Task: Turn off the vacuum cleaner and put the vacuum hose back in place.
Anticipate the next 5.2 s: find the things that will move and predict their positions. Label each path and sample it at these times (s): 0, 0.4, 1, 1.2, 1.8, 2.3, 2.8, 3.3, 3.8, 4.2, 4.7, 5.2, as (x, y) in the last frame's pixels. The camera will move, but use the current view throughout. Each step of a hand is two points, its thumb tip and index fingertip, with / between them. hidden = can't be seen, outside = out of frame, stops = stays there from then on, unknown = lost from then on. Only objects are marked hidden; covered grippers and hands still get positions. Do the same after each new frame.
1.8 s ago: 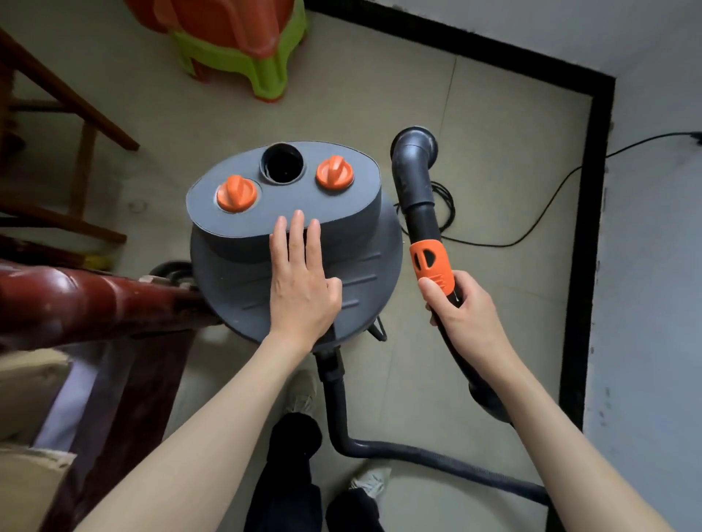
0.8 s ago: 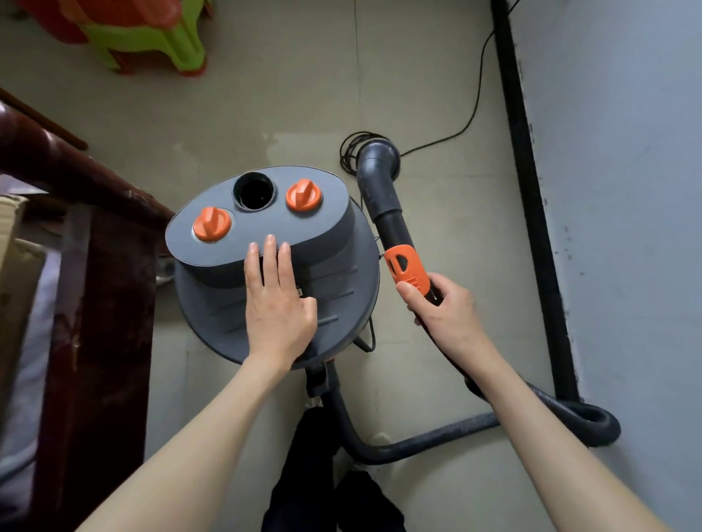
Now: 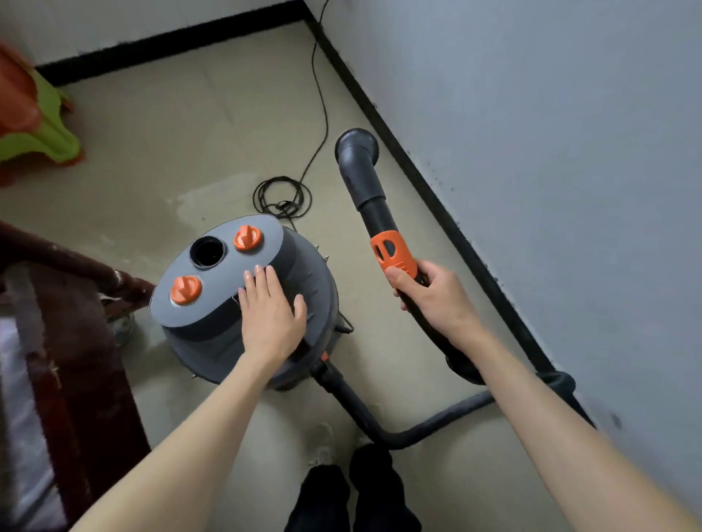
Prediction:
gray canister vacuum cleaner with orange knobs: (244, 298) (312, 500) hidden hidden hidden hidden hidden hidden hidden hidden hidden hidden
black vacuum hose with orange-collared handle and brush nozzle: (396, 259) outside hidden hidden hidden outside outside outside outside outside outside outside
left hand: (295, 292)/(264, 263) (676, 404)/(670, 369) unknown
right hand: (386, 268)/(392, 282) outside unknown

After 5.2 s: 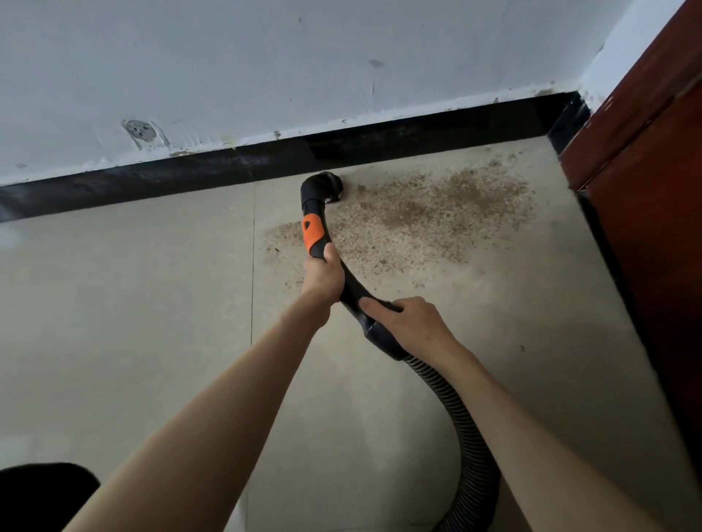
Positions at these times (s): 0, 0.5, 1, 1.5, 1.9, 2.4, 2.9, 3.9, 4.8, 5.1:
black vacuum hose with orange-collared handle and brush nozzle: (316, 238) (368, 215) (374, 212) (230, 282) (268, 273) (335, 246) (402, 228) (232, 306) (240, 299) (267, 286)
left hand: (328, 245)/(323, 259) (375, 223)/(363, 238) (379, 220)/(377, 238) (248, 287)/(252, 299) (280, 279)/(285, 291) (344, 253)/(341, 270) (411, 235)/(395, 250) (251, 307)/(266, 328) (261, 301)/(267, 321) (289, 292)/(292, 312)
right hand: (359, 300)/(386, 330) (406, 278)/(435, 313) (401, 279)/(422, 317) (281, 340)/(322, 366) (312, 333)/(351, 361) (372, 313)/(399, 347) (431, 300)/(454, 342) (291, 367)/(330, 387) (283, 364)/(332, 395) (306, 358)/(350, 387)

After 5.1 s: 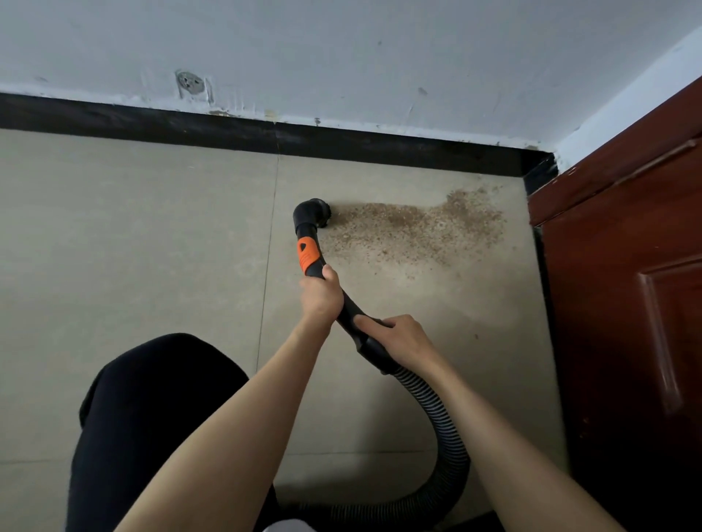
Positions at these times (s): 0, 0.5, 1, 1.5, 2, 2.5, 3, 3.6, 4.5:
black vacuum hose with orange-collared handle and brush nozzle: (310, 259) (349, 255) (402, 247) (442, 234) (396, 227) (342, 219) (284, 265) (313, 295) (345, 271)
left hand: (325, 267)/(317, 282) (362, 264)/(358, 279) (409, 255)/(392, 270) (443, 242)/(422, 255) (395, 234)/(381, 246) (343, 223)/(335, 232) (290, 268)/(281, 276) (321, 298)/(313, 303) (344, 273)/(335, 285)
right hand: (351, 320)/(367, 347) (389, 314)/(403, 344) (430, 309)/(439, 341) (455, 307)/(456, 326) (436, 309)/(429, 325) (402, 311)/(405, 324) (388, 351)/(381, 349) (383, 370)/(394, 369) (403, 353)/(420, 369)

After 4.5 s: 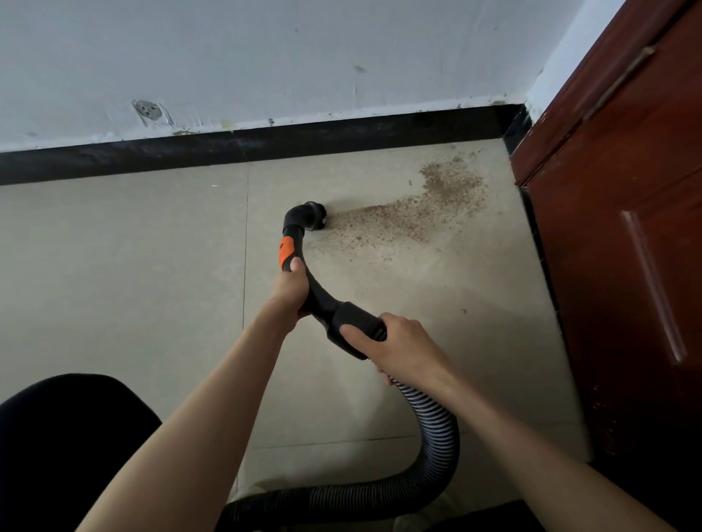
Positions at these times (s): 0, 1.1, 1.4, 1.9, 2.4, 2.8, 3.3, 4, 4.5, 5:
black vacuum hose with orange-collared handle and brush nozzle: (290, 256) (395, 209) (391, 209) (403, 219) (329, 236) (246, 318) (277, 305) (307, 280) (335, 266) (354, 267)
left hand: (297, 260)/(298, 275) (400, 212)/(399, 234) (393, 213)/(393, 234) (403, 223)/(401, 244) (333, 241)/(329, 253) (260, 321)/(260, 329) (286, 308)/(288, 319) (313, 283)/(310, 294) (338, 269)/(335, 280) (361, 271)/(358, 283)
right hand: (342, 327)/(372, 344) (437, 283)/(451, 311) (429, 285)/(442, 313) (434, 297)/(444, 326) (381, 313)/(401, 333) (326, 370)/(360, 376) (349, 367)/(384, 379) (363, 349)/(396, 373) (385, 336)/(413, 367) (419, 346)/(437, 378)

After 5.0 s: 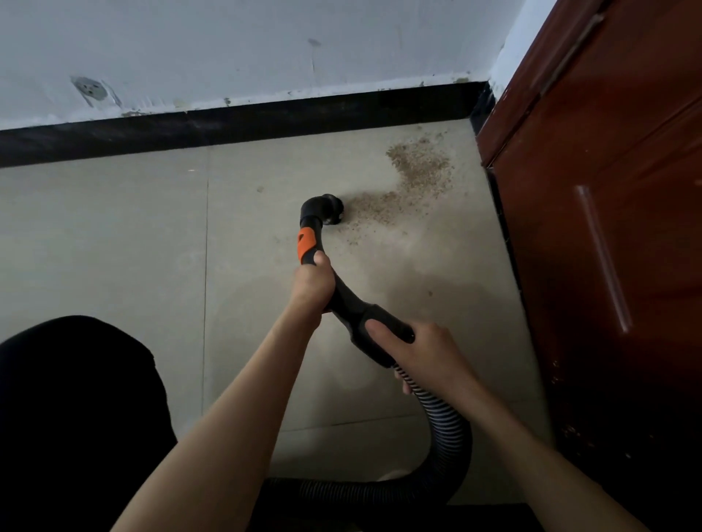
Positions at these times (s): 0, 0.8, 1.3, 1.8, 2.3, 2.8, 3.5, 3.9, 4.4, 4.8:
black vacuum hose with orange-collared handle and brush nozzle: (308, 248) (372, 216) (326, 212) (248, 301) (220, 331) (252, 287) (277, 290) (281, 287) (321, 269) (370, 247)
left hand: (319, 253)/(319, 267) (378, 221)/(377, 238) (334, 209)/(340, 233) (263, 298)/(275, 310) (236, 327)/(251, 340) (266, 286)/(280, 301) (292, 290)/(302, 305) (296, 287)/(307, 303) (331, 272)/(338, 286) (376, 248)/(377, 267)
right hand: (368, 325)/(390, 357) (410, 294)/(424, 333) (379, 295)/(392, 323) (309, 357)/(343, 361) (287, 373)/(320, 376) (299, 339)/(334, 355) (321, 350)/(358, 372) (322, 348)/(360, 368) (357, 334)/(388, 355) (399, 310)/(428, 337)

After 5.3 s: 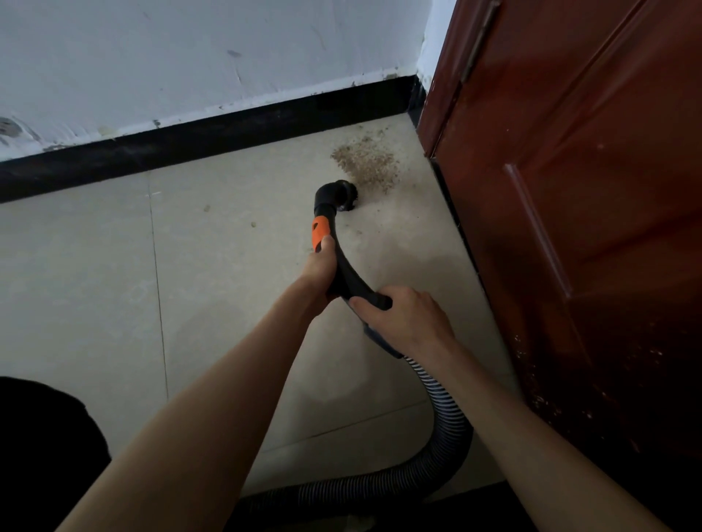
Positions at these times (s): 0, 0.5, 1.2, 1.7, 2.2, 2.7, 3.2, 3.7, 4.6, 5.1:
black vacuum hose with orange-collared handle and brush nozzle: (322, 234) (223, 299) (263, 347) (298, 291) (271, 310) (311, 280) (326, 263) (321, 310) (360, 273) (325, 221)
left hand: (328, 233)/(335, 254) (233, 290)/(257, 311) (281, 341)/(299, 357) (313, 288)/(326, 307) (289, 306)/(300, 321) (321, 274)/(333, 294) (339, 257)/(348, 280) (332, 303)/(342, 325) (374, 263)/(382, 283) (330, 210)/(339, 232)
right hand: (351, 294)/(382, 317) (277, 360)/(316, 365) (295, 390)/(334, 402) (318, 334)/(355, 356) (301, 348)/(340, 364) (325, 327)/(358, 346) (342, 310)/(367, 331) (340, 361)/(364, 381) (376, 315)/(401, 336) (370, 303)/(392, 295)

